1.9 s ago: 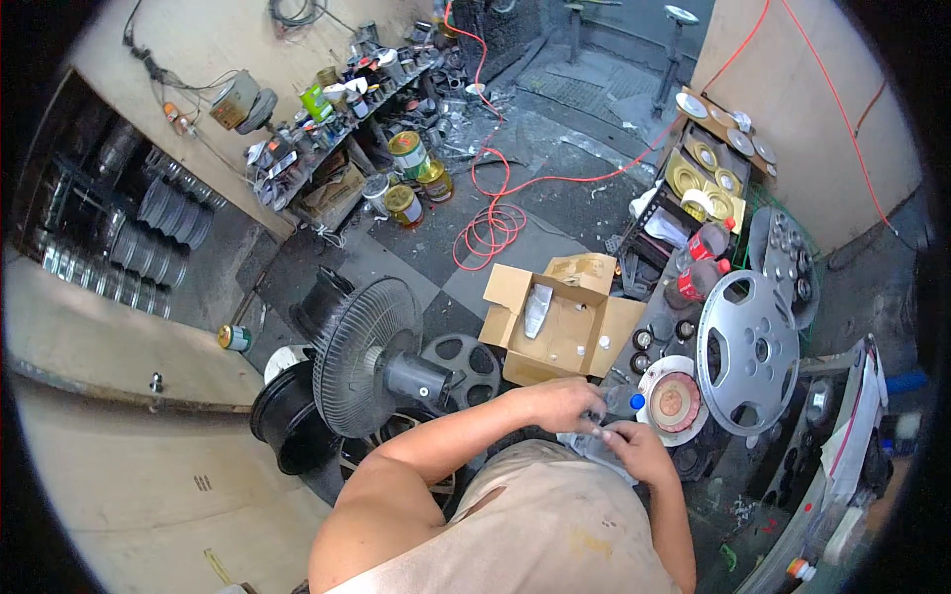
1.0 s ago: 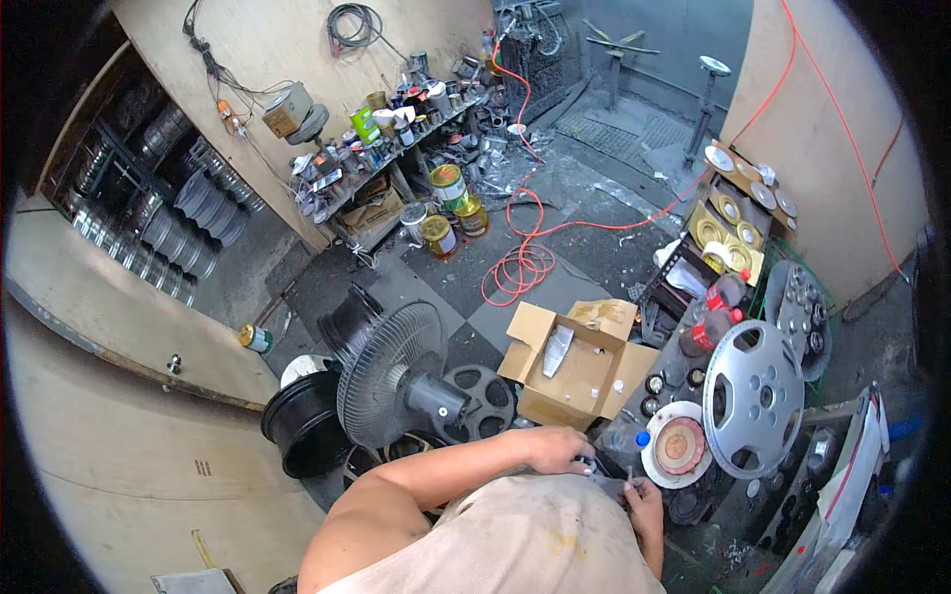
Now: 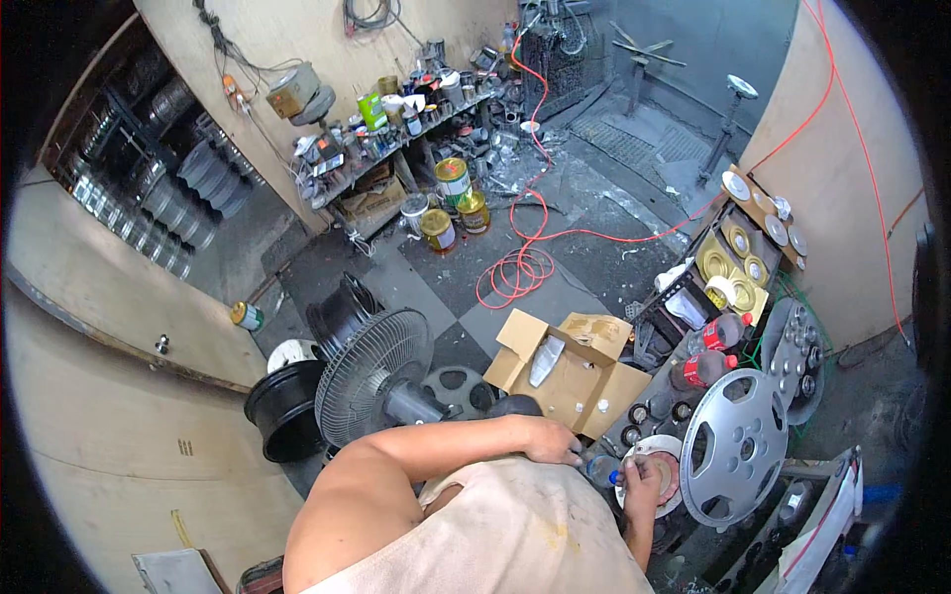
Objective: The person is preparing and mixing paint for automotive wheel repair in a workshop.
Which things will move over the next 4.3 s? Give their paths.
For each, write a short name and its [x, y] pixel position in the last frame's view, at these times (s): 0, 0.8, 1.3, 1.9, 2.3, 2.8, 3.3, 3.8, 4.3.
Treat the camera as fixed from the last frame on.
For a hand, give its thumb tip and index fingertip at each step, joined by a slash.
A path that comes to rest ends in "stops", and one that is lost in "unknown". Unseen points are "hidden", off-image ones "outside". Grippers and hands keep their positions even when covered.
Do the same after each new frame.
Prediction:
small clear lidded cup: hidden hidden [529, 255] [461, 183] [443, 178] [444, 146] [421, 124] [365, 110] [331, 151]
thin metal tool: [635, 463] [652, 436] [603, 271] [503, 141] [437, 142] [436, 118] [414, 103] [358, 95] [363, 106]
left hand: [576, 464]/[572, 453] [610, 431]/[608, 417] [525, 250]/[528, 243] [448, 155]/[454, 164] [415, 154]/[430, 152] [418, 127]/[433, 123] [399, 130]/[410, 140] [337, 161]/[341, 165] [321, 179]/[324, 187]
right hand: [631, 460]/[628, 461] [653, 436]/[652, 435] [601, 275]/[603, 281] [502, 143]/[505, 149] [437, 156]/[432, 146] [435, 132]/[429, 120] [412, 114]/[415, 107] [355, 108]/[361, 97] [324, 146]/[328, 136]

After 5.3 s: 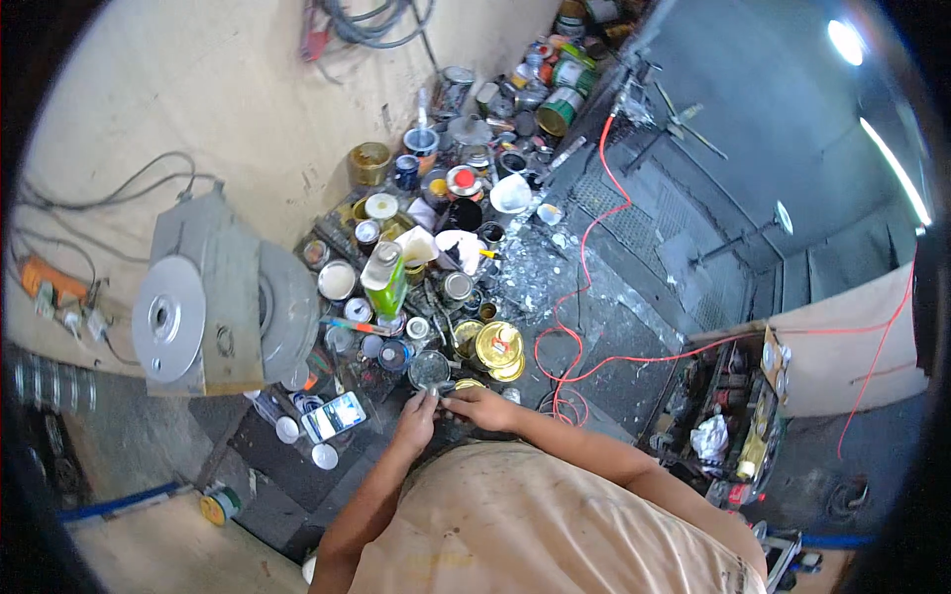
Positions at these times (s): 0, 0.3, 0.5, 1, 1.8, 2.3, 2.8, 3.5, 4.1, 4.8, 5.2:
green and white paint can with gold lid: [496, 349] [496, 349] [496, 349] [496, 349] [496, 347] [497, 353] [526, 341] [555, 254] [552, 236] [558, 236] [562, 238]
thin metal tool: [441, 391] [442, 409] [439, 416] hidden hidden hidden hidden hidden hidden hidden hidden
left hand: [432, 391]/[445, 394] [436, 383]/[446, 392] [445, 416]/[443, 416] [533, 436]/[522, 438] [535, 498]/[530, 502] [523, 533]/[522, 537] [506, 478]/[500, 478] [530, 300]/[530, 306] [546, 291]/[554, 303] [546, 285]/[566, 297] [548, 288]/[559, 300]
right hand: [447, 405]/[447, 412] [510, 388]/[508, 387] [525, 377]/[521, 374] [553, 300]/[552, 306] [512, 334]/[512, 332] [498, 352]/[495, 347] [529, 339]/[538, 335] [558, 247]/[563, 235] [522, 219]/[527, 210] [528, 219]/[534, 211] [533, 219]/[538, 211]

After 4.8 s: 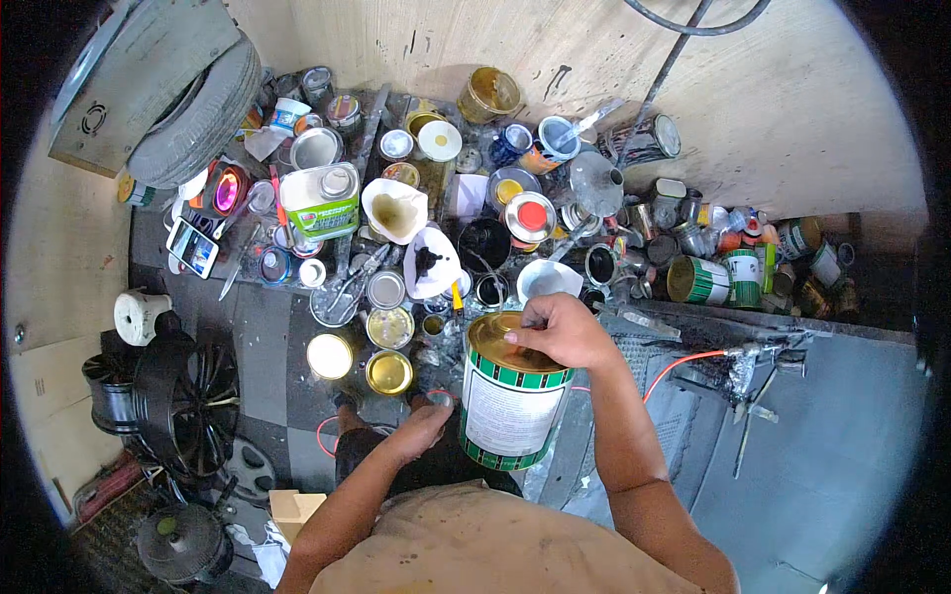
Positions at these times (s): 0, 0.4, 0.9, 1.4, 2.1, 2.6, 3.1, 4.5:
green and white paint can with gold lid: [513, 389] [512, 396] [453, 422] [389, 365] [381, 362] stops
open can of black paint: [486, 247] [486, 247] [486, 247] [486, 247] [486, 247] [480, 239] [480, 242] [537, 374]
left hand: [449, 398]/[452, 428] [449, 401]/[452, 416] [407, 390]/[410, 391] [290, 495]/[288, 483] [307, 495]/[308, 488] [343, 498]/[340, 491] [346, 504]/[342, 499] [344, 461]/[335, 457]
right hand: [511, 338]/[530, 338] [512, 345]/[532, 345] [455, 451]/[473, 444] [382, 384]/[397, 377] [444, 332]/[461, 310] [491, 269]/[491, 212] [491, 268]/[487, 214] [516, 411]/[609, 335]

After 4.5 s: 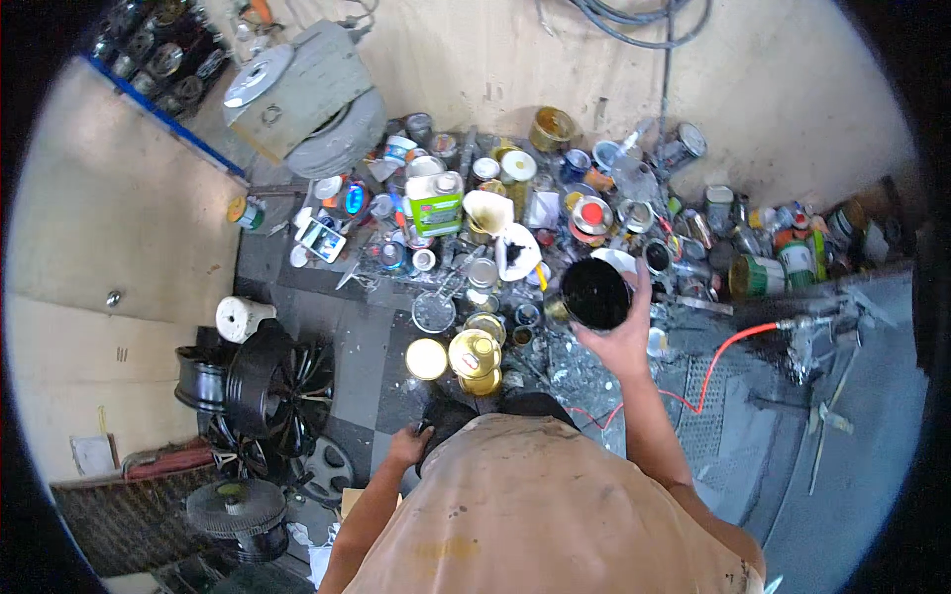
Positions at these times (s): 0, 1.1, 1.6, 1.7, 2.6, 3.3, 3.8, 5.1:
open can of black paint: [590, 294] [628, 261] [604, 295] [596, 308] [598, 294] [568, 291] [575, 296] [619, 277]
left hand: [430, 427]/[422, 428] [436, 440]/[427, 439] [432, 442]/[422, 439] [429, 442]/[420, 440] [424, 447]/[415, 447] stops
right hand: [576, 323]/[639, 260] [609, 291]/[684, 230] [592, 334]/[661, 269] [589, 335]/[660, 267] [591, 326]/[651, 240] [571, 324]/[615, 231] [589, 320]/[637, 229] [610, 315]/[669, 238]

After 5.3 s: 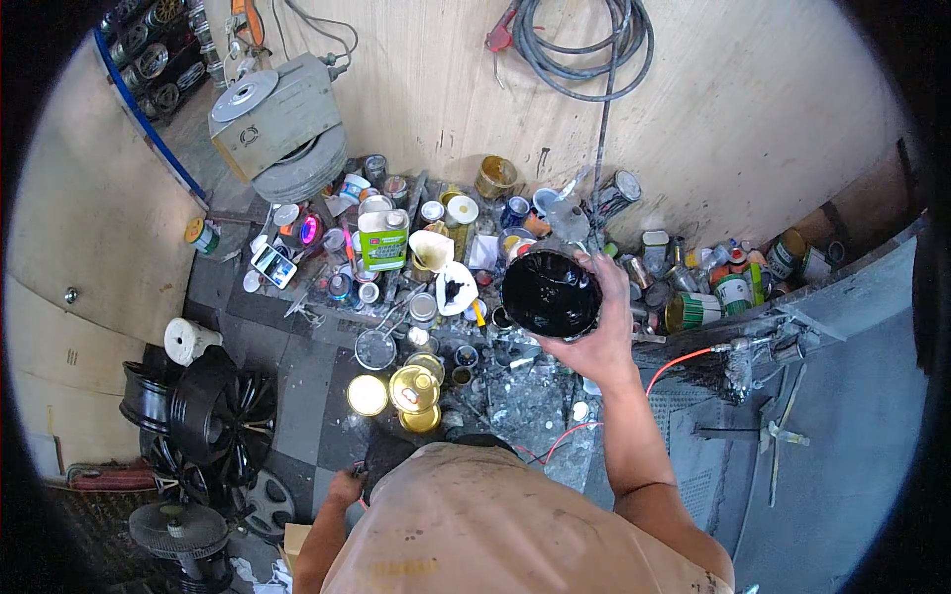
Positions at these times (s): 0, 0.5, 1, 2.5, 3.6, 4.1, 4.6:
open can of black paint: [551, 294] [511, 335] [466, 337] [460, 311] [434, 324] [379, 373] [342, 347]
left hand: [367, 476]/[359, 476] [369, 478]/[362, 476] [363, 478]/[351, 477] [361, 484]/[354, 485] [373, 474]/[366, 477] [341, 516]/[340, 521] [294, 487]/[298, 493]
right hand: [544, 330]/[595, 257] [498, 373]/[552, 291] [471, 371]/[509, 285] [453, 354]/[494, 267] [436, 368]/[486, 259] [391, 394]/[405, 307] [350, 369]/[366, 305]

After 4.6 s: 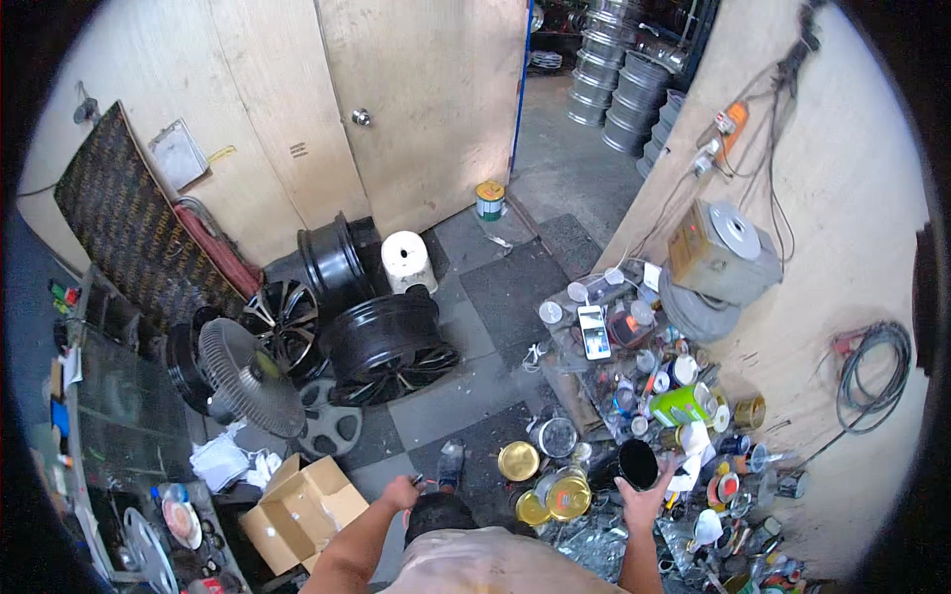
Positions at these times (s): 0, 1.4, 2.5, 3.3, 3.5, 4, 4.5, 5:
open can of black paint: [627, 465] [515, 493] outside outside outside outside outside outside
left hand: [426, 485]/[417, 487] [485, 501]/[513, 464] [441, 558]/[443, 546] [423, 515]/[419, 498] [418, 520]/[414, 505] [416, 523]/[409, 512] [418, 527]/[411, 518] [390, 509]/[383, 497]
right hand: [619, 484]/[671, 456] [492, 515]/[539, 494] outside outside outside outside outside outside

